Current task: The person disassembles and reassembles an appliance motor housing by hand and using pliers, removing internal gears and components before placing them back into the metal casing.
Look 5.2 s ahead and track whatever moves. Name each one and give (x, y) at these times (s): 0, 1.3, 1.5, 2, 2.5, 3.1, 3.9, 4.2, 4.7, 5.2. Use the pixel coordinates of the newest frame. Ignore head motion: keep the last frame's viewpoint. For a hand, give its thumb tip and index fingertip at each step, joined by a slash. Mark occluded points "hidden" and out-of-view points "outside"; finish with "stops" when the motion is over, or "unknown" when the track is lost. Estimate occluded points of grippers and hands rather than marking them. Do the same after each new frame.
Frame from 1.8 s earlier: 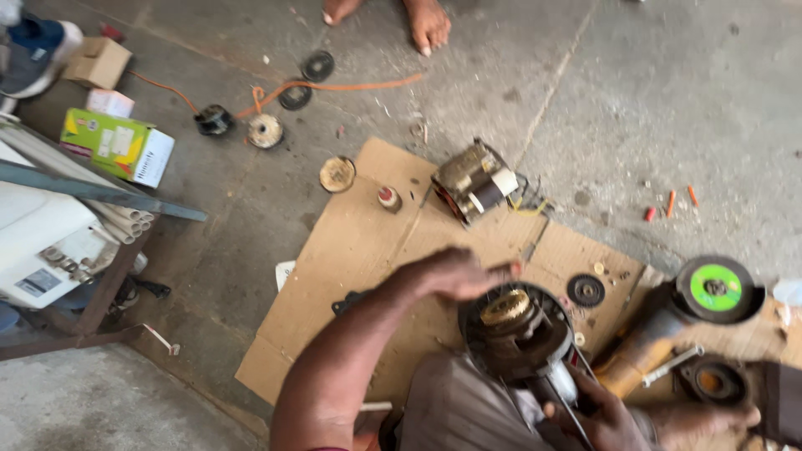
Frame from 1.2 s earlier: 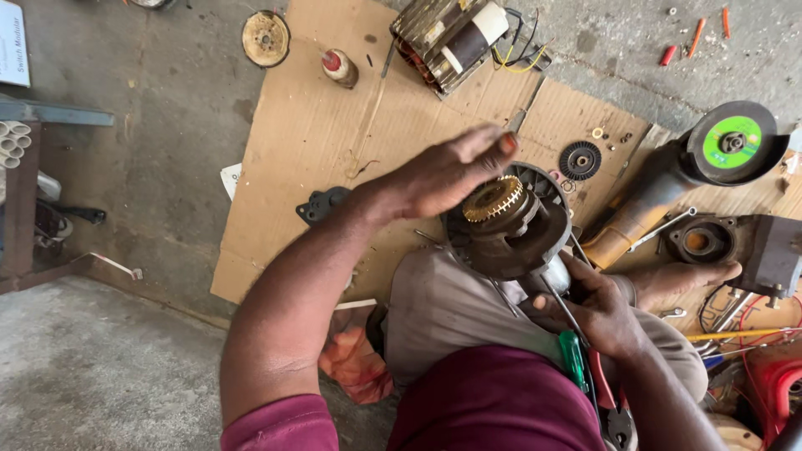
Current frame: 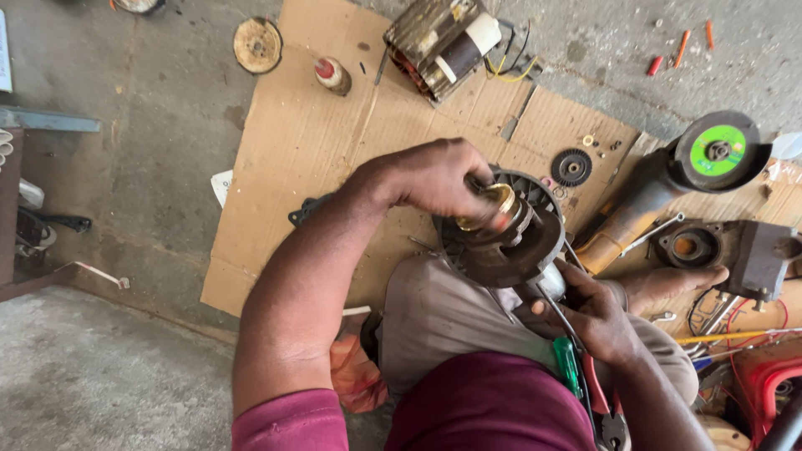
dark metal pump housing with rotor and long bolts: (516, 248) (516, 249) (517, 250) (519, 251) (523, 249) (548, 271) (553, 270) (545, 272) (558, 279) (576, 298)
brass toothed impeller: (491, 207) (489, 205) (487, 207) (496, 201) (487, 203) (492, 211) (489, 144) (462, 141) stops
left hand: (491, 231)/(485, 200) (504, 187)/(473, 173) (499, 208)/(483, 200) (492, 246)/(518, 199) (520, 176)/(463, 202) (519, 175)/(468, 206) (499, 194)/(476, 164) (464, 145)/(463, 137) (478, 197)/(489, 175) (477, 231)/(496, 200)
right hand: (539, 307)/(541, 260) (542, 309)/(542, 263) (542, 309)/(542, 264) (543, 309)/(544, 263) (543, 304)/(542, 273) (568, 324)/(561, 290) (571, 327)/(563, 295) (564, 329)/(557, 293) (583, 340)/(575, 310) (592, 360)/(583, 336)

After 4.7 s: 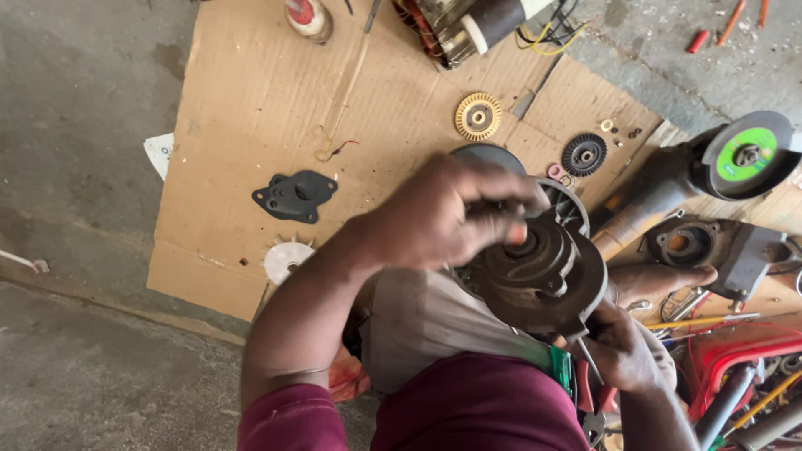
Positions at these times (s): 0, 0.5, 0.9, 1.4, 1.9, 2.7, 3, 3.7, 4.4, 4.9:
dark metal pump housing with rotor and long bolts: (546, 278) (562, 298) (567, 299) (562, 304) (561, 298) (566, 301) (565, 295) (553, 295) (530, 258) (543, 301)
left hand: (515, 228)/(533, 203) (513, 270)/(542, 239) (510, 268)/(536, 246) (500, 242)/(526, 225) (516, 263)/(543, 234) (521, 274)/(530, 253) (520, 271)/(516, 249) (498, 240)/(512, 236) (485, 189)/(501, 193) (463, 229)/(481, 239)
right hand: (566, 343)/(560, 310) (573, 361)/(565, 336) (574, 363)/(566, 344) (574, 365)/(567, 345) (572, 359)/(573, 319) (587, 350)/(578, 321) (586, 348)/(576, 314) (584, 352)/(575, 313) (600, 349)/(632, 292) (602, 373)/(624, 297)

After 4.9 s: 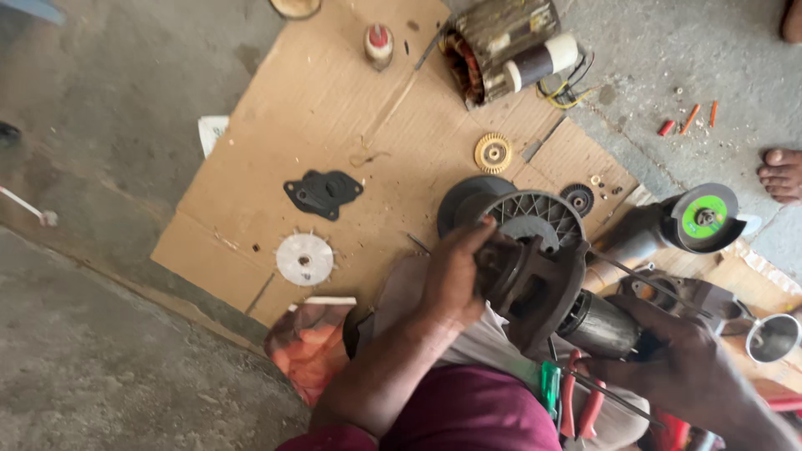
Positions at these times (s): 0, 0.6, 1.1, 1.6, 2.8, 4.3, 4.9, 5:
dark metal pump housing with rotor and long bolts: (546, 296) (553, 286) (562, 288) (557, 308) (565, 319) (536, 293) stops
small metal seal ring: hidden hidden (408, 205) hidden (396, 175) stops
small black seal ring: hidden hidden (394, 205) hidden (412, 181) stops
left hand: (484, 221)/(498, 233) (484, 211)/(502, 225) (389, 184)/(407, 184) (412, 193)/(419, 183) (533, 268)/(561, 251) (477, 152)/(478, 136) (449, 90)/(472, 91) (425, 60)/(465, 58)
right hand: (595, 369)/(614, 303) (557, 349)/(562, 326) (566, 349)/(563, 327) (568, 364)/(573, 333) (575, 373)/(583, 323) (569, 340)/(567, 302) (573, 340)/(567, 296) (569, 340)/(564, 296)

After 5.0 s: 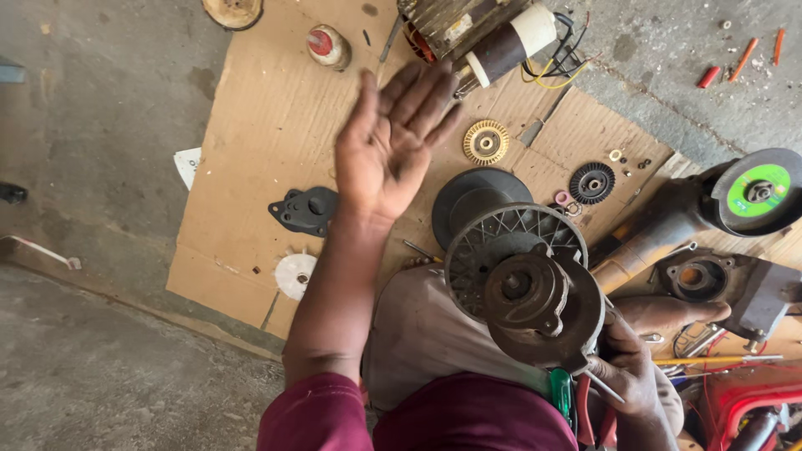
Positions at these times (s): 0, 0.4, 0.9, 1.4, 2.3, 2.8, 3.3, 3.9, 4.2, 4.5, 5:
dark metal pump housing with rotor and long bolts: (545, 311) (543, 302) (539, 300) (540, 307) (546, 295) (547, 290) (536, 283) (530, 285) (523, 278) stops
brass toothed impeller: (486, 143) (486, 143) (486, 143) (487, 144) (453, 150) (473, 231) (522, 265) (524, 278) (524, 270) (510, 268) (533, 275)
left hand: (375, 86)/(423, 72) (326, 51)/(421, 29) (445, 57)/outside (502, 174)/(496, 123) (453, 160)/(438, 151) (445, 243)/(455, 218) (507, 300)/(516, 268) (507, 299)/(522, 276) (513, 298)/(521, 275) (501, 283)/(510, 263) (532, 305)/(533, 282)
right hand: (585, 362)/(583, 308) (583, 355)/(579, 309) (580, 355)/(576, 309) (580, 359)/(574, 306) (581, 347)/(578, 305) (585, 346)/(580, 301) (573, 344)/(576, 293) (563, 345)/(566, 300) (558, 342)/(562, 298) stops

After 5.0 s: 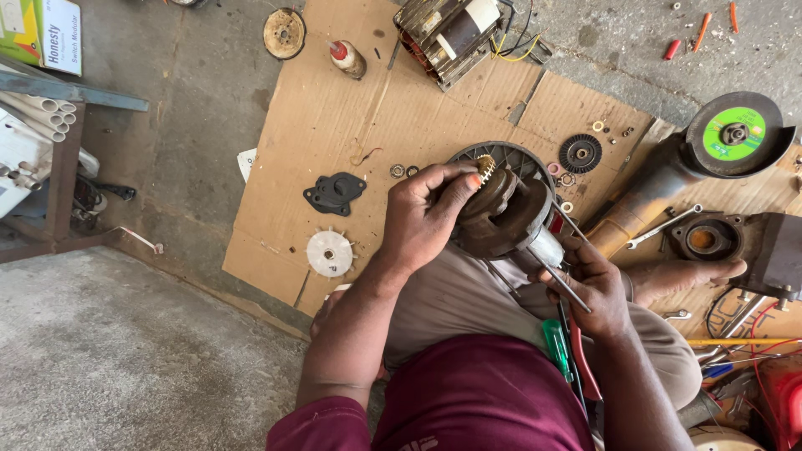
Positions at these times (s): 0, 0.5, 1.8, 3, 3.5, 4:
dark metal pump housing with rotor and long bolts: (509, 219) (517, 219) (538, 226) (524, 222) (506, 201) (511, 211)
brass toothed impeller: (482, 169) (489, 171) (451, 156) (483, 163) (476, 157) (478, 153)
left hand: (474, 180)/(478, 168) (481, 197)/(480, 171) (451, 178)/(445, 175) (467, 163)/(481, 161) (476, 165)/(477, 169) (469, 163)/(471, 163)
right hand: (549, 272)/(555, 239) (553, 269)/(557, 238) (563, 273)/(562, 247) (555, 272)/(558, 237) (543, 268)/(556, 234) (561, 256)/(551, 252)

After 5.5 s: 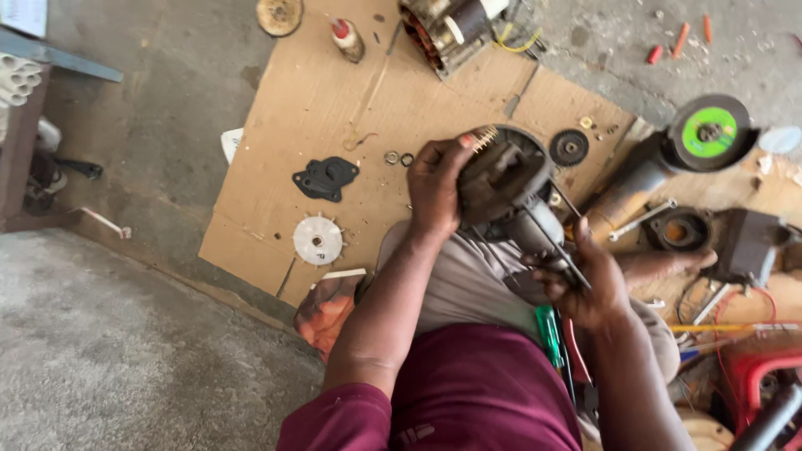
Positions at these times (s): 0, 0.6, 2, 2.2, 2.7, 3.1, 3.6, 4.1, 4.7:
dark metal pump housing with rotor and long bolts: (511, 188) (509, 196) (508, 197) (491, 197) (505, 204) (519, 202) stops
brass toothed impeller: (484, 139) (472, 142) (475, 147) (456, 143) (481, 153) (493, 152) stops
left hand: (464, 145)/(466, 147) (449, 139)/(452, 157) (450, 154)/(443, 146) (430, 150)/(430, 149) (463, 156)/(448, 141) (473, 155)/(448, 136) (477, 155)/(453, 132) (477, 154)/(458, 130) (477, 152)/(460, 128)
right hand: (566, 239)/(540, 236) (560, 249)/(569, 222) (564, 235)/(543, 243) (530, 260)/(552, 226) (553, 270)/(564, 237) (568, 260)/(567, 238) (550, 264)/(567, 236) (553, 273)/(580, 242) (566, 252)/(561, 236)

